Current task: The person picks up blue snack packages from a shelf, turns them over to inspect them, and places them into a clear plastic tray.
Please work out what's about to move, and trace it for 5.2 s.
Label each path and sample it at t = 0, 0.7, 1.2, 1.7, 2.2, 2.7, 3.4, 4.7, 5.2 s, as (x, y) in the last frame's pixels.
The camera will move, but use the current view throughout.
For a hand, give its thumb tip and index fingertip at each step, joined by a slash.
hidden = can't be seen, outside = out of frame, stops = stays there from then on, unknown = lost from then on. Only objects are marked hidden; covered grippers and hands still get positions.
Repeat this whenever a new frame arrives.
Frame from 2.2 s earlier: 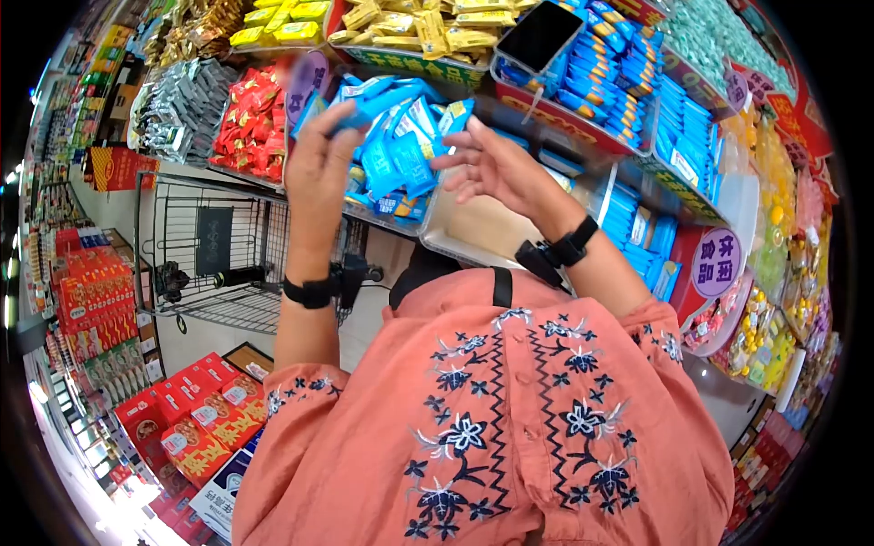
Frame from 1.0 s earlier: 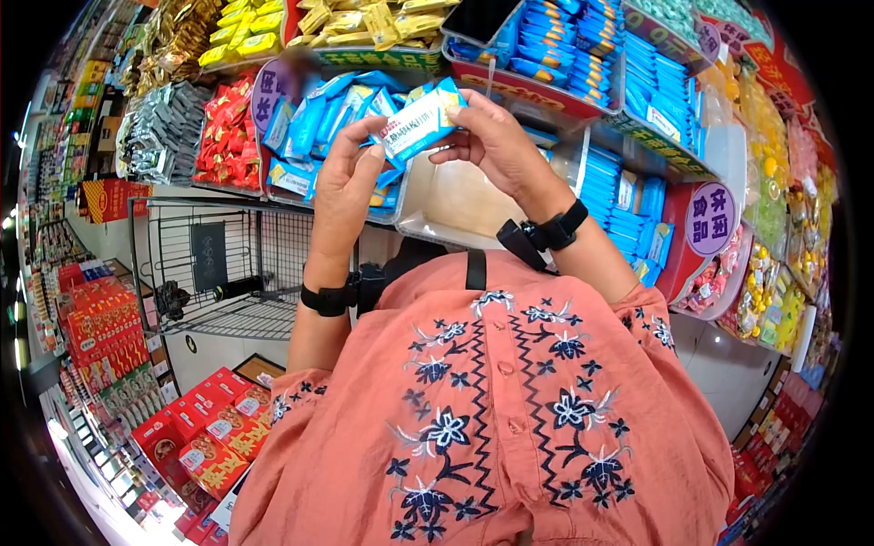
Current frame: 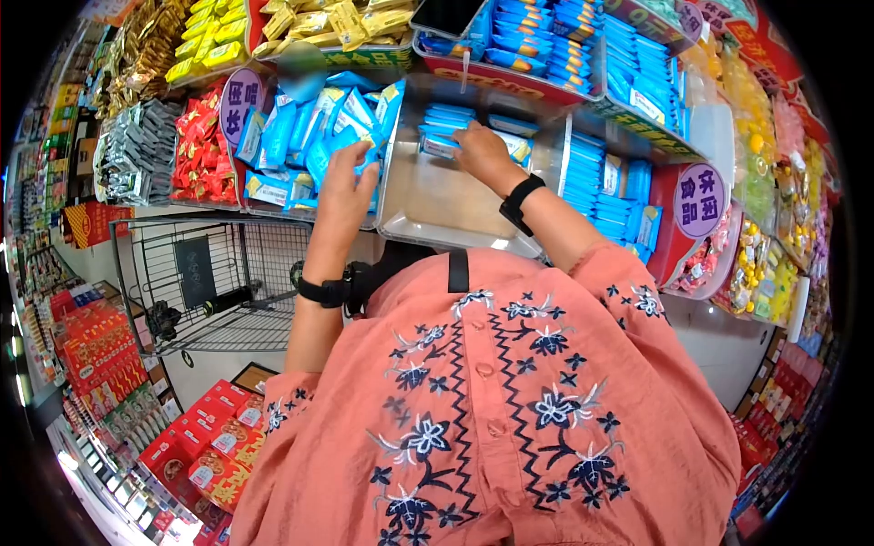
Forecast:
blue snack package: hidden hidden hidden (280, 135) (274, 148) (349, 133) (371, 128) (459, 106) (492, 152)
left hand: (376, 167)/(368, 145) (332, 171)/(325, 156) (298, 152)/(288, 142) (292, 146)/(272, 131) (263, 157)/(263, 147) (338, 142)/(338, 123) (371, 143)/(374, 133) (361, 143)/(365, 139) (346, 151)/(352, 147)
right hand: (458, 152)/(455, 143) (452, 144)/(450, 134) (451, 145)/(458, 129) (426, 137)/(437, 140) (372, 139)/(373, 139) (373, 132)/(369, 133) (394, 118)/(389, 123) (473, 110)/(469, 102) (504, 152)/(502, 148)

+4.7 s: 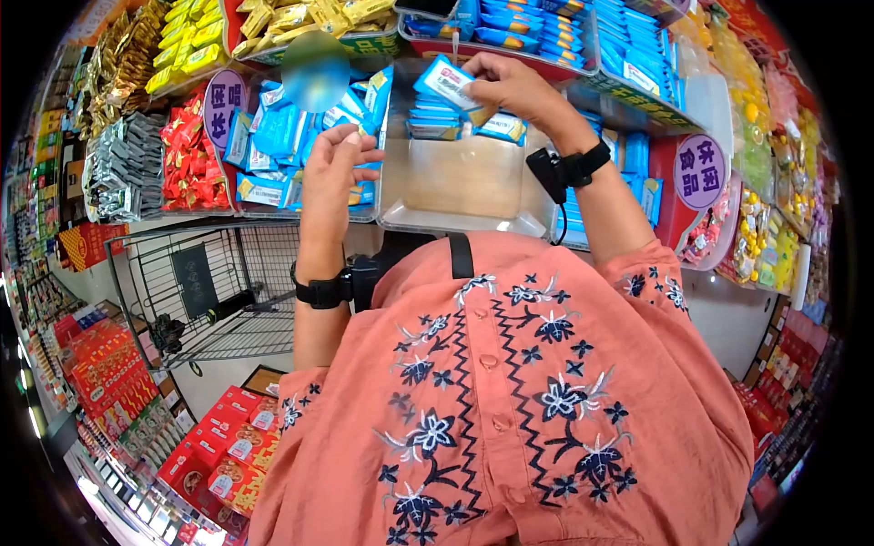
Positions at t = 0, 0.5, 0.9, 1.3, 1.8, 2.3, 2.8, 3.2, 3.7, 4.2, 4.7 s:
blue snack package: (452, 87) (487, 133) (491, 147) (483, 152) stops
blue snack package: (313, 162) (313, 162) (313, 162) (313, 162) (310, 153) (304, 164) (352, 152) (378, 160) (355, 126) (376, 82) (434, 136)
left hand: (353, 134)/(357, 129) (339, 143)/(344, 139) (294, 160)/(289, 156) (346, 167)/(308, 151) (334, 169)/(308, 148) (283, 166)/(302, 142) (314, 139)/(353, 135) (346, 142)/(358, 140) (329, 141)/(334, 128) (325, 134)/(332, 126) (311, 145)/(320, 140)
right hand: (467, 91)/(461, 84) (500, 133)/(497, 128) (499, 127)/(500, 122) (446, 118)/(448, 113) (413, 142)/(412, 137) (363, 125)/(360, 115) (382, 102)/(377, 111) (376, 111)/(375, 120) (380, 119)/(378, 117) (415, 86)/(408, 80) (452, 136)/(450, 121)

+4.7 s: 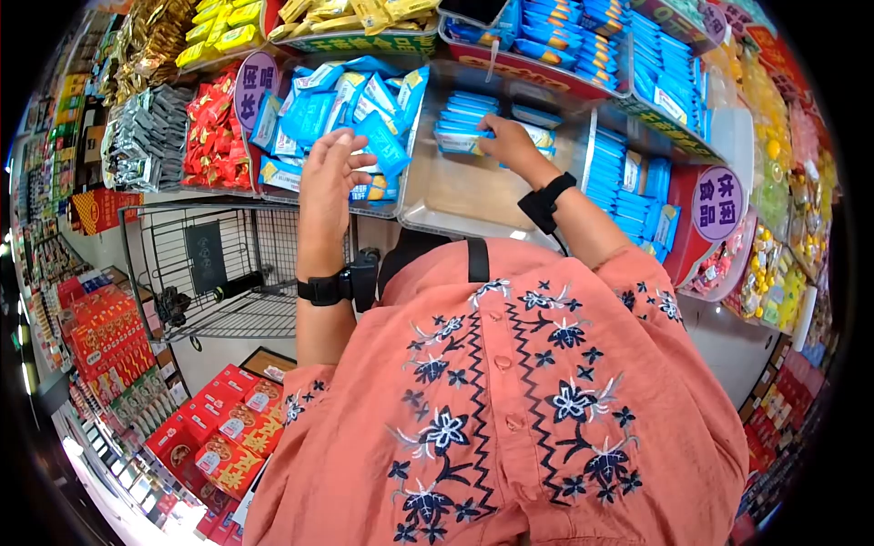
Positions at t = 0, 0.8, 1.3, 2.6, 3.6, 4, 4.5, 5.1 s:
left hand: (343, 137)/(351, 133) (413, 157)/(369, 131) (377, 159)/(359, 137) (353, 137)/(358, 124) (366, 143)/(369, 134) (401, 147)/(405, 144) (366, 140)/(374, 140) (305, 121)/(288, 112)
right hand: (481, 142)/(480, 127) (481, 148)/(489, 128) (461, 130)/(464, 129) (405, 113)/(403, 109) (416, 120)/(414, 117) (446, 148)/(442, 140) (523, 156)/(521, 151) (509, 103)/(513, 104)

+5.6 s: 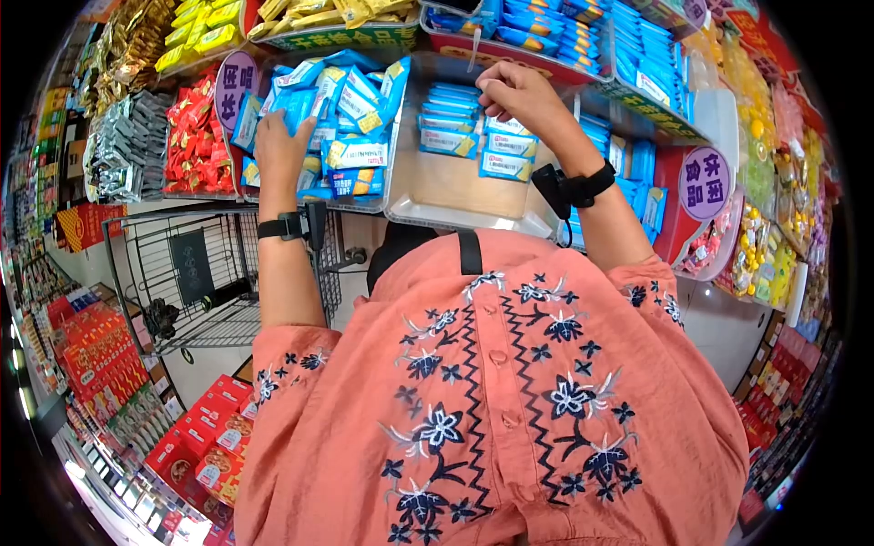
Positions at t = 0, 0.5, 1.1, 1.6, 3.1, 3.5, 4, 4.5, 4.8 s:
blue snack package: (294, 109) (292, 109) (348, 126) (367, 102) (448, 139) (436, 154) (437, 160) (433, 150) (433, 150)
blue snack package: hidden hidden hidden hidden hidden hidden (351, 93) (333, 99) (391, 84)
left hand: (311, 122)/(279, 111) (306, 120)/(280, 114) (323, 128)/(357, 116) (335, 122)/(346, 113) (323, 135)/(321, 132) (364, 117)/(339, 104) (395, 112)/(352, 93) (330, 120)/(319, 103) (382, 145)/(381, 106)
right hand: (482, 83)/(479, 85) (441, 92)/(438, 94) (377, 93)/(370, 97) (409, 84)/(401, 82) (466, 138)/(468, 126) (455, 151)/(455, 138) (451, 143)/(459, 133) (402, 104)/(401, 112) (389, 84)/(376, 96)

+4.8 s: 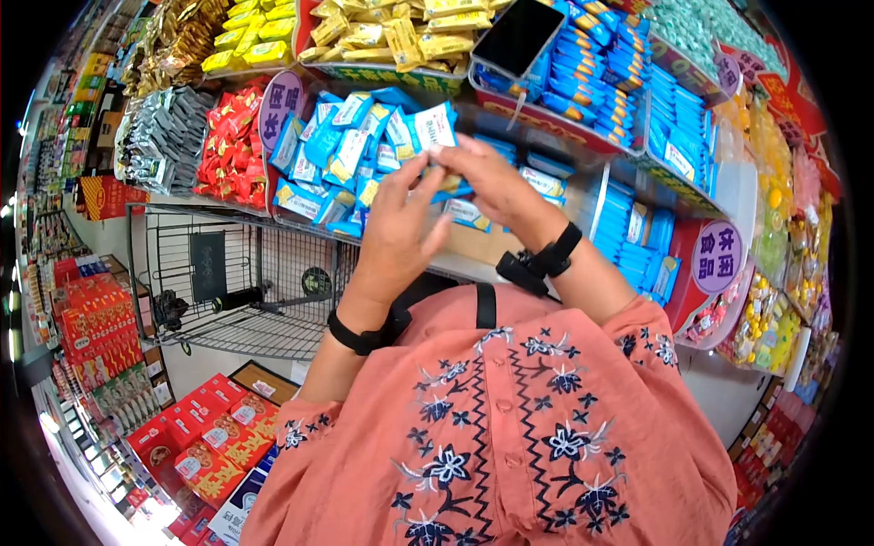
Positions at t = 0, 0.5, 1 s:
blue snack package: (437, 143) (451, 194) (456, 200)
left hand: (420, 202)/(425, 165) (405, 161)/(419, 162) (410, 171)/(420, 170)
right hand: (435, 143)/(420, 150) (445, 176)/(437, 193) (452, 169)/(442, 192)

